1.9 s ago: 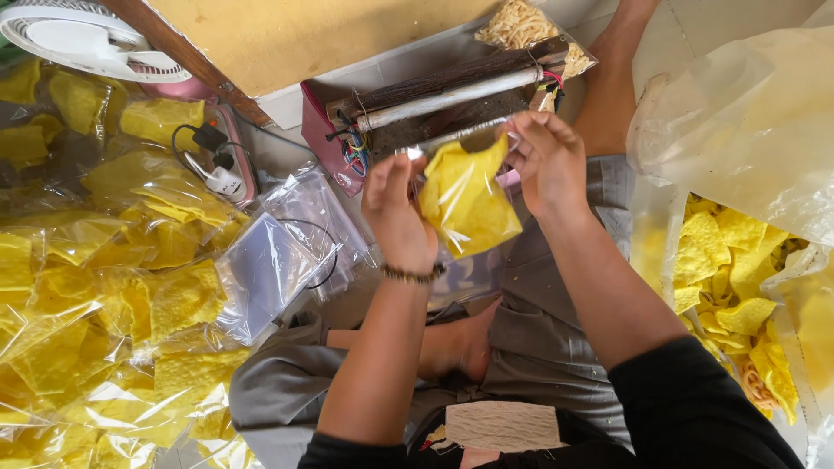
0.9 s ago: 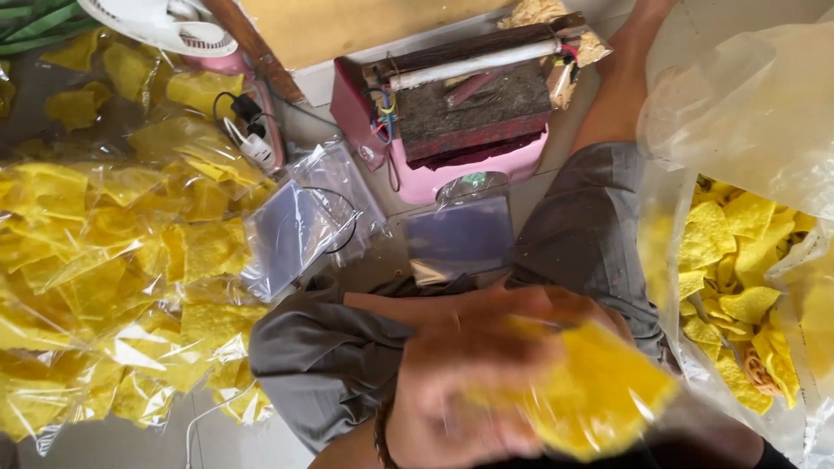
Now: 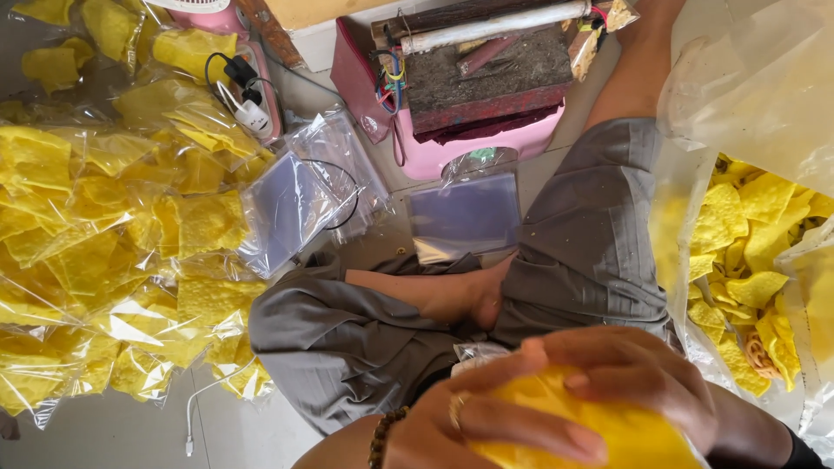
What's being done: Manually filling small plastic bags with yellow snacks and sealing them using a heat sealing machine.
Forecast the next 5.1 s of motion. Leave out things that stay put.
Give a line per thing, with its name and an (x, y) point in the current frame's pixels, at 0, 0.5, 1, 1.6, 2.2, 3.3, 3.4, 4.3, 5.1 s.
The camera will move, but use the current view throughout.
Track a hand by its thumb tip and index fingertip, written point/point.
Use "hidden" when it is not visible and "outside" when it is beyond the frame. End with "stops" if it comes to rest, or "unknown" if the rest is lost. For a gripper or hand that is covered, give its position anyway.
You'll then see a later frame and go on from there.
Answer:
clear bag of yellow crackers: (586, 427) (530, 283) (513, 201) (491, 103) (494, 98) (494, 98) (494, 99) (518, 220) (604, 404)
left hand: outside (499, 263)/(506, 237) (457, 163)/(462, 169) (438, 55)/(440, 64) (441, 50)/(441, 59) (441, 51)/(438, 62) (441, 52)/(439, 61) (473, 214)/(477, 208) (537, 408)/(538, 370)
right hand: (599, 392)/(565, 348) (570, 267)/(564, 247) (566, 133)/(556, 143) (537, 31)/(537, 39) (537, 24)/(539, 37) (537, 27)/(540, 37) (538, 27)/(540, 39) (572, 182)/(562, 186) (575, 407)/(536, 325)

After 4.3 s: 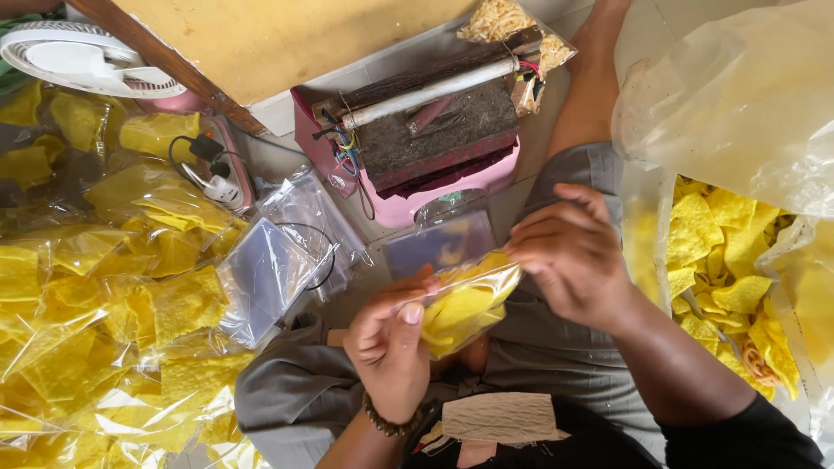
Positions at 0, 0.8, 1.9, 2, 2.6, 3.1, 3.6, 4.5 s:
clear bag of yellow crackers: (467, 305) outside hidden hidden hidden hidden hidden hidden
small clear plastic bag: hidden hidden hidden hidden (421, 253) (432, 278) (457, 330) (513, 322)
large yellow cracker: hidden hidden hidden hidden hidden (704, 248) (580, 332) (512, 318)
left hand: (420, 307)/(424, 299) outside (424, 293)/(391, 259) (413, 285)/(384, 259) (386, 280)/(391, 255) (418, 290)/(403, 271) (447, 332)/(445, 309) (484, 333)/(496, 294)
right hand: (515, 260)/(508, 260) outside/(498, 417) (736, 275)/(763, 261) (739, 275)/(762, 264) (756, 258)/(767, 249) (729, 289)/(717, 257) (545, 367)/(544, 351) (537, 315)/(535, 305)

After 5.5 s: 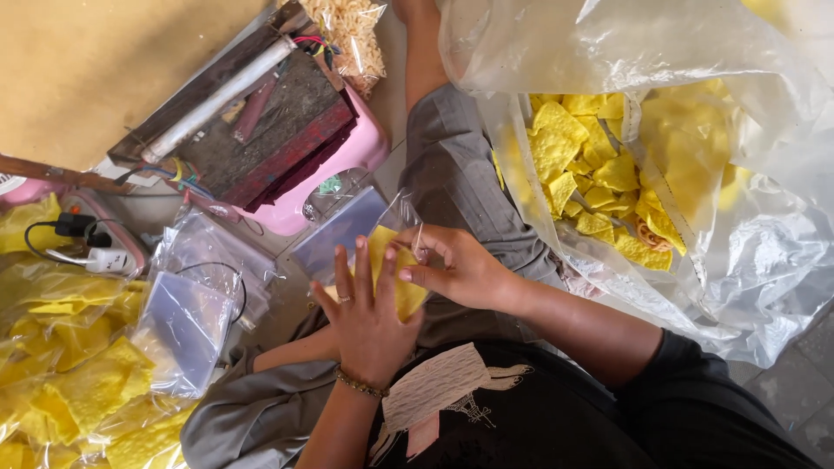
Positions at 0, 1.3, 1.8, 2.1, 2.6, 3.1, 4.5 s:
small clear plastic bag: (388, 263) (394, 294) (374, 302) (388, 292) (444, 276) (452, 315) (415, 283)
large yellow cracker: (394, 274) (407, 304) (386, 308) (396, 300) (441, 286) (452, 332) hidden
triangular yellow cracker: hidden hidden hidden hidden (481, 200) (449, 302) hidden
left hand: (424, 294)/(387, 249) (396, 319)/(386, 283) (372, 325)/(361, 292) (381, 314)/(366, 272) (424, 296)/(406, 245) (461, 326)/(447, 261) (422, 302)/(396, 247)
right hand: (402, 268)/(402, 256) (704, 437)/(680, 427) (558, 178)/(548, 153) (616, 176)/(604, 160) (535, 181)/(527, 156) (454, 280)/(454, 286) (557, 201)/(564, 185)

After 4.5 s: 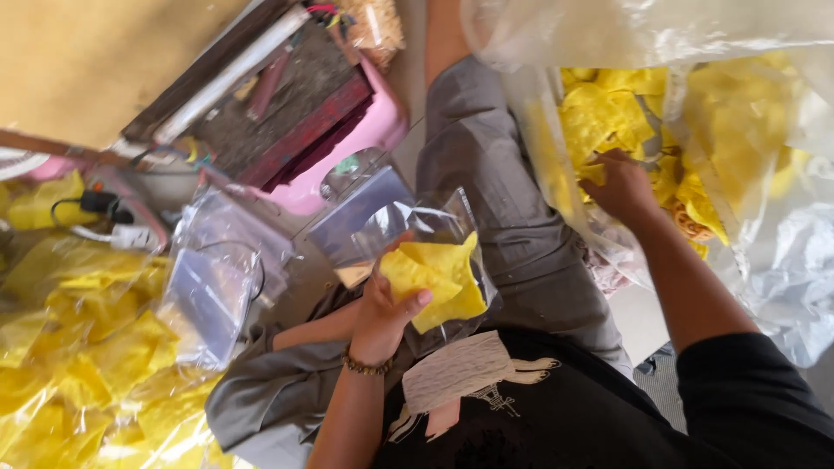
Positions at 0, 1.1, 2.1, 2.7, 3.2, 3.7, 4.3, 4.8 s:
small clear plastic bag: (430, 271) (463, 301) (406, 273) (445, 258) (437, 270) (429, 264) (448, 289) (442, 300)
handful of yellow cracker pieces: hidden hidden (674, 178) (506, 228) (484, 233) (441, 253) (437, 243) (438, 267)
left hand: (437, 292)/(410, 232) (449, 322)/(454, 263) (402, 294)/(383, 238) (452, 291)/(414, 222) (447, 296)/(414, 222) (445, 285)/(396, 218) (475, 306)/(436, 233) (439, 288)/(417, 239)
right hand: (583, 183)/(591, 165) (673, 193)/(671, 175) (663, 196)/(667, 187) (483, 242)/(477, 223) (481, 260)/(463, 238) (468, 253)/(444, 231) (446, 242)/(432, 224) (435, 270)/(424, 261)

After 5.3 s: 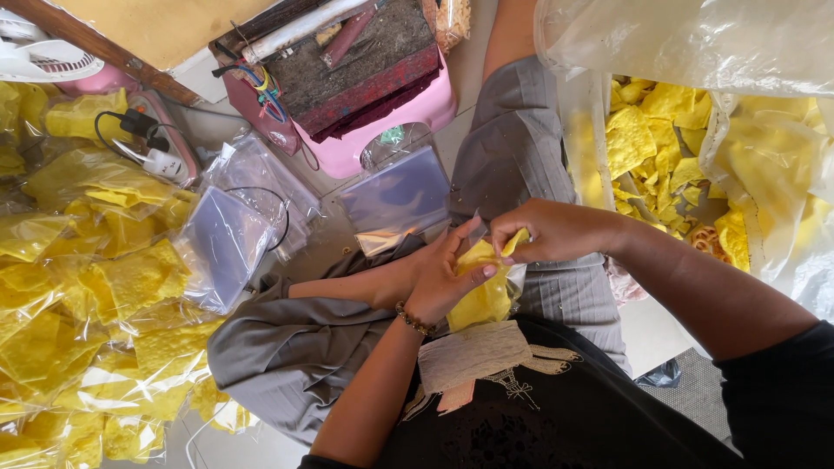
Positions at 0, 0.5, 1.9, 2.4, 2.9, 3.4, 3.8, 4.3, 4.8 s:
small clear plastic bag: (482, 280) (480, 282) (486, 263) (481, 261) (480, 260) (469, 251) (466, 237) (453, 214) (375, 91)
handful of yellow cracker pieces: (503, 248) (486, 259) hidden hidden hidden hidden hidden hidden hidden
left hand: (489, 269)/(470, 215) (475, 284)/(457, 228) (486, 250)/(480, 201) (494, 248)/(471, 191) (487, 248)/(467, 195) (443, 236)/(447, 195) (395, 220)/(424, 210) (391, 225)/(400, 211) (320, 88)/(325, 92)
right hand: (501, 259)/(494, 258) (512, 266)/(499, 269) (484, 219)/(471, 223) (490, 243)/(470, 237) (483, 241)/(466, 252) (510, 200)/(498, 200) (522, 184)/(516, 193) (507, 209)/(507, 202) (413, 18)/(410, 23)

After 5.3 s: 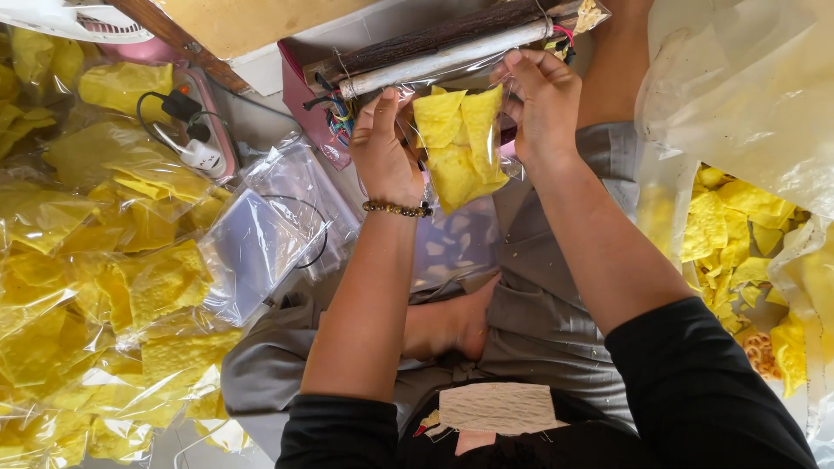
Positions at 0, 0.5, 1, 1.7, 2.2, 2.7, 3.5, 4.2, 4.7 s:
small clear plastic bag: (460, 141) (463, 166) (477, 324) outside outside hidden hidden hidden hidden
small clear plastic bag: hidden hidden hidden hidden hidden hidden (441, 229) (418, 263) (419, 375)
large yellow cracker: hidden hidden hidden (712, 230) (712, 230) (712, 230) (712, 230) (716, 223) (757, 261)
left hand: (391, 92)/(393, 96) (395, 126)/(401, 128) (402, 313)/(414, 306) outside (56, 410)/outside (318, 323)/(307, 319) (431, 263)/(409, 229) (388, 293)/(357, 262) (408, 345)/(403, 339)
right hand: (507, 52)/(509, 64) (522, 86)/(526, 95) (545, 278)/(533, 272) outside (486, 450)/(484, 379) (665, 392)/(660, 379) (660, 385)/(658, 380) (695, 233)/(741, 207) (796, 273)/(821, 270)

